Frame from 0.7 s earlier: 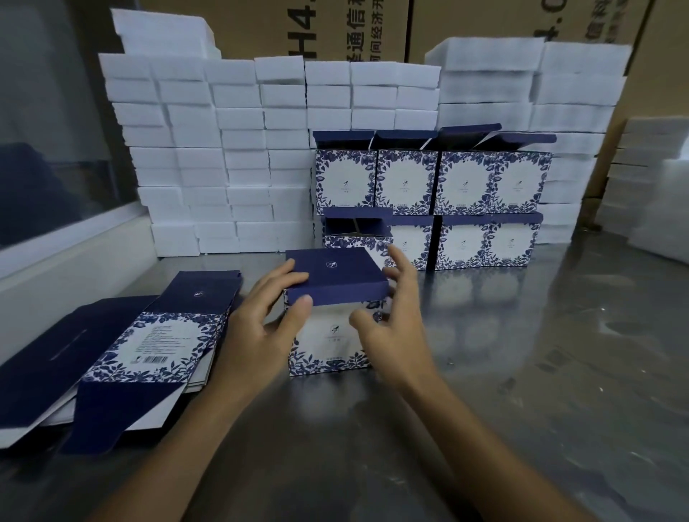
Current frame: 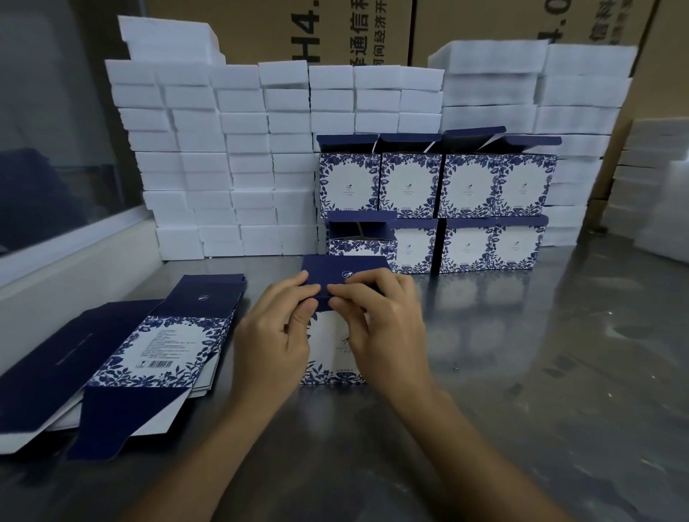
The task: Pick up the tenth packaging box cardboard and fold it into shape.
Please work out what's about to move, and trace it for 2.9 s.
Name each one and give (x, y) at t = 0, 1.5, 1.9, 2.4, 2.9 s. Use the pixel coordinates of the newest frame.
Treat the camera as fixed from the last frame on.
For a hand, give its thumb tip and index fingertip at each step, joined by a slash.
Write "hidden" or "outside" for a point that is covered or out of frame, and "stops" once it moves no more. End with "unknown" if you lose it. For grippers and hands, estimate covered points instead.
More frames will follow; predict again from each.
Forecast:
blue and white floral box: (342, 321) (426, 308) (448, 292) (426, 268) (426, 263)
left hand: (308, 299)/(314, 285) (370, 367)/(382, 315) (305, 344)/(304, 339) stops
right hand: (337, 296)/(334, 286) (394, 299)/(426, 276) (423, 287)/(458, 258) (396, 274)/(438, 236) (397, 301)/(416, 274)

